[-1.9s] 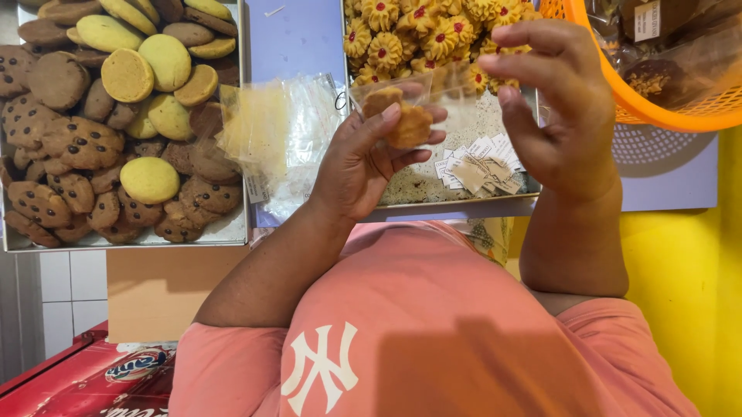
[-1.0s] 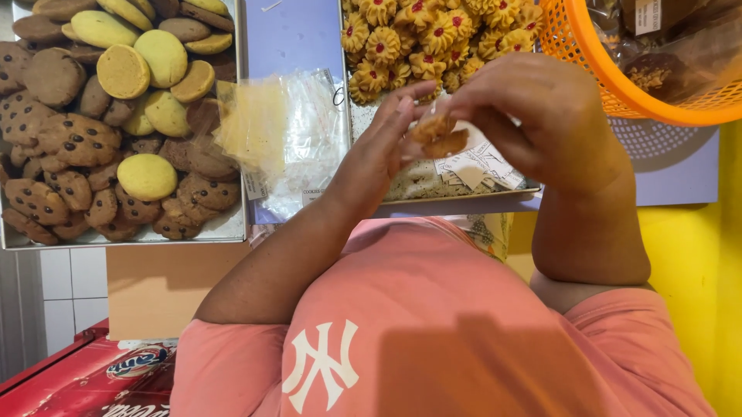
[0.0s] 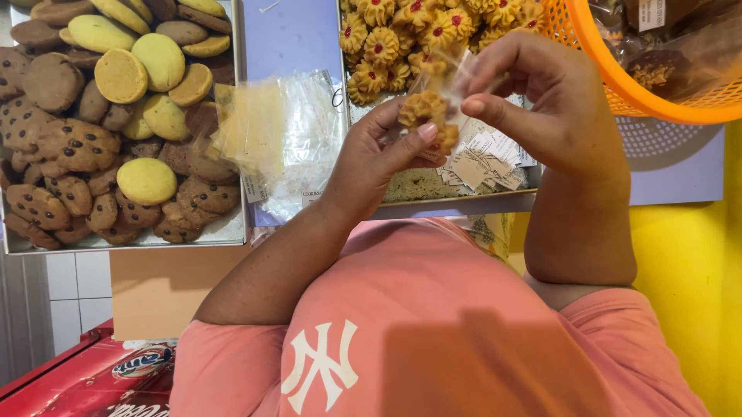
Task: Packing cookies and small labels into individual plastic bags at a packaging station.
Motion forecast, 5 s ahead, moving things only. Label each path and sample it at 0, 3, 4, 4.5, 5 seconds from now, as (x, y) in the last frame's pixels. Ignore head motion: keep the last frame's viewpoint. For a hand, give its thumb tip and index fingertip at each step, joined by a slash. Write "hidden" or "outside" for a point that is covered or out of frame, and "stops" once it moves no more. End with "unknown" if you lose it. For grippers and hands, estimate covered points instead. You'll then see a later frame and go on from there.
clear bag of flower cookies: (436, 111) hidden outside stops
left hand: (433, 132)/(440, 106) (350, 144)/(368, 131) (317, 149)/(309, 115) (302, 129)/(305, 114) (275, 114)/(273, 100)
right hand: (465, 105)/(480, 90) outside/(629, 10) (454, 144)/(448, 143) stops

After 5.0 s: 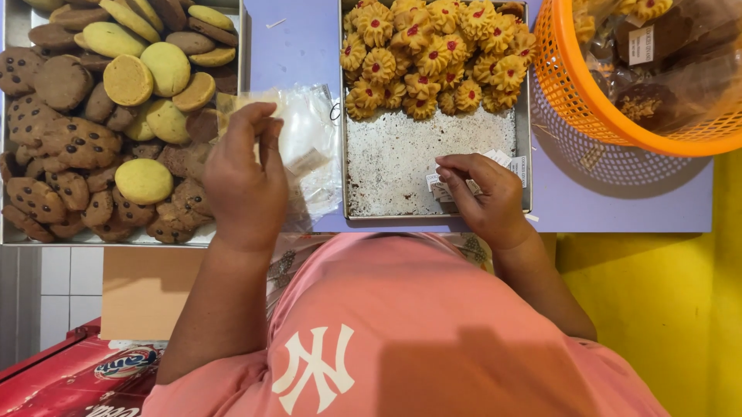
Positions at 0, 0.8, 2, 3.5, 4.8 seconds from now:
clear plastic bag with white label: (290, 151) (371, 145) (384, 202) (400, 81) (410, 127)
left hand: (271, 125)/(270, 112) (365, 144)/(348, 136) (417, 167)/(387, 168) (366, 124)/(358, 85) (383, 122)/(419, 99)
right hand: (444, 167)/(438, 164) (443, 164)/(457, 125) (396, 182)/(401, 144) (471, 142)/(443, 120) (441, 194)/(400, 141)

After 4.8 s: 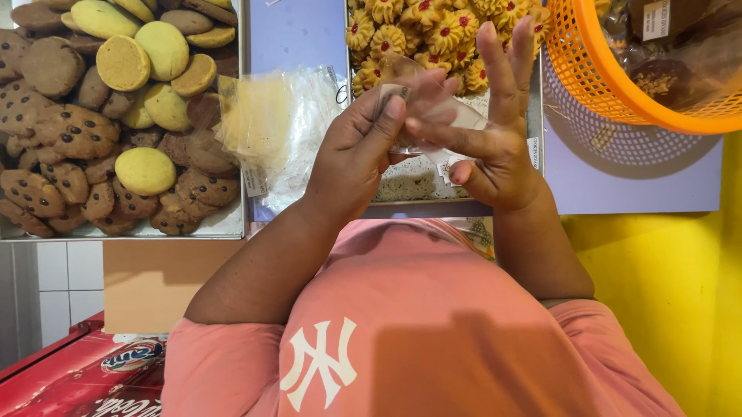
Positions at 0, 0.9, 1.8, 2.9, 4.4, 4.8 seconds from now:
clear plastic bag with white label: (427, 107) (438, 98) (444, 123) (401, 94) (441, 109) (447, 101)
left hand: (400, 101)/(436, 76) (405, 111)/(436, 81) (414, 113)/(441, 101) (347, 74)/(378, 60) (412, 96)/(446, 78) (412, 99)/(442, 70)
right hand: (458, 175)/(414, 121) (464, 150)/(432, 74) (424, 138)/(424, 134) (469, 120)/(482, 86) (417, 156)/(415, 150) (437, 135)/(431, 121)

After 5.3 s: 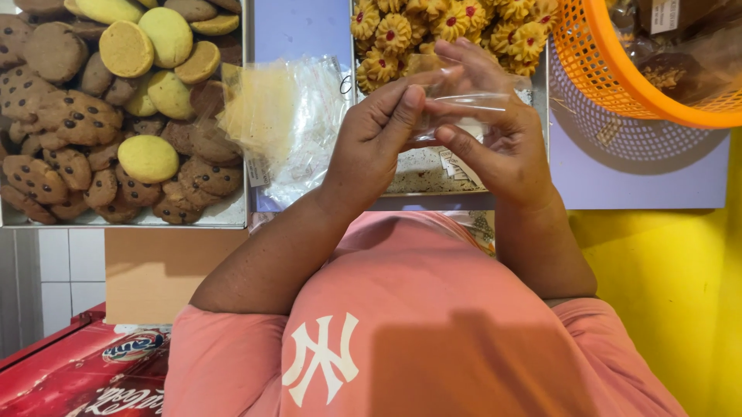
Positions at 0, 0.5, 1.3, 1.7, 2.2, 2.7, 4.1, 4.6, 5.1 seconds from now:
clear plastic bag with white label: (458, 102) (457, 91) (438, 109) (446, 98) (451, 111) (430, 125) (393, 85) (372, 64) (380, 63)
left hand: (418, 95)/(448, 76) (416, 94)/(446, 67) (419, 94)/(433, 83) (422, 105)/(431, 93) (423, 112)/(435, 94) (414, 110)/(422, 107) (349, 70)/(360, 71) (324, 57)/(338, 60) (331, 52)/(342, 54)
right hand: (442, 128)/(428, 101) (450, 133)/(433, 89) (422, 131)/(414, 103) (480, 124)/(448, 80) (472, 100)/(458, 102) (441, 123)/(408, 147) (474, 61)/(470, 55) (431, 32)/(441, 4) outside

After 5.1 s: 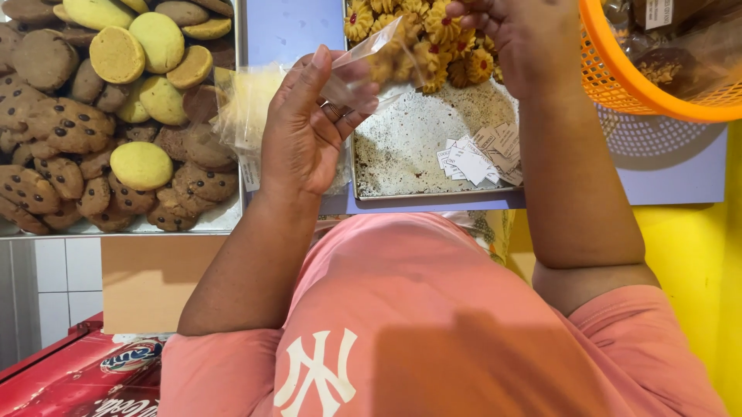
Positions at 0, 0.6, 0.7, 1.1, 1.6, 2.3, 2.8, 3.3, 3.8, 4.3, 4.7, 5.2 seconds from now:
clear plastic bag with white label: (373, 67) (385, 58) (390, 62) (401, 69) (410, 83) (410, 70) (411, 66) (354, 54) (377, 59) (392, 68) (402, 75) (399, 83)
browned flower cookie with jam center: hidden (442, 59) (431, 62) (406, 63) (406, 83) (398, 80) (393, 81) (332, 68) (355, 77) (373, 89) (388, 99) (388, 100)
golden flower cookie with jam center: hidden hidden hidden hidden hidden hidden hidden hidden hidden (463, 19) (431, 70) (423, 85)
left hand: (323, 57)/(335, 59) (351, 56)/(358, 55) (355, 56)/(363, 56) (372, 60)/(389, 61) (385, 72)/(408, 67) (376, 57)/(414, 57) (383, 61)/(409, 54) (306, 45)/(350, 33) (333, 54)/(373, 49) (358, 67)/(387, 55) (372, 73)/(409, 67) (374, 76)/(405, 69)
right hand: outside (446, 71)/(448, 21) (439, 78)/(457, 24) (424, 62)/(457, 46) (420, 75)/(428, 61) (437, 76)/(439, 61) (436, 96)/(425, 61) (471, 35)/(453, 2) (465, 29)/(447, 7) (488, 5)/outside (444, 59)/(446, 43) (435, 74)/(428, 58)

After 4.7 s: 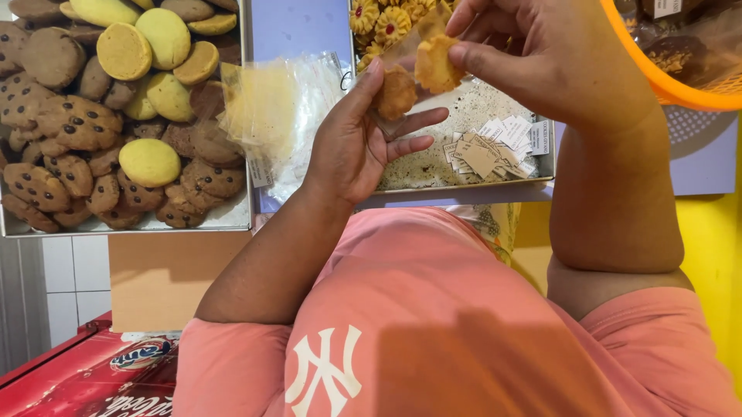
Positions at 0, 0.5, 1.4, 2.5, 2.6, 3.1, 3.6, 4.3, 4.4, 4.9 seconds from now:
clear plastic bag with white label: (408, 70) (405, 77) (404, 92) (416, 89) (427, 91) (433, 116) (433, 90) (443, 110) (443, 109) (452, 116)
browned flower cookie with jam center: (394, 94) (394, 95) hidden (431, 114) (432, 113) (436, 111) (440, 110) (433, 119) (432, 121) (441, 126)
golden flower cookie with jam center: (438, 64) (430, 79) (405, 95) (419, 97) (406, 102) (413, 121) (429, 87) (423, 102) (423, 105) (432, 111)
left hand: (378, 68)/(415, 62) (380, 71)/(411, 63) (376, 70)/(401, 56) (402, 81)/(416, 64) (391, 77)/(419, 67) (415, 87)/(445, 76) (396, 74)/(448, 80) (454, 138)/(446, 78) (451, 138)/(445, 81) (455, 141)/(454, 87)
right hand: (451, 52)/(454, 35) (443, 67)/(435, 51) (410, 91)/(414, 69) (440, 68)/(431, 59) (502, 18)/(479, 22) (447, 140)/(446, 121) (446, 87)/(458, 82) (464, 119)/(459, 102) (473, 107)/(473, 98) (481, 118)/(496, 108)

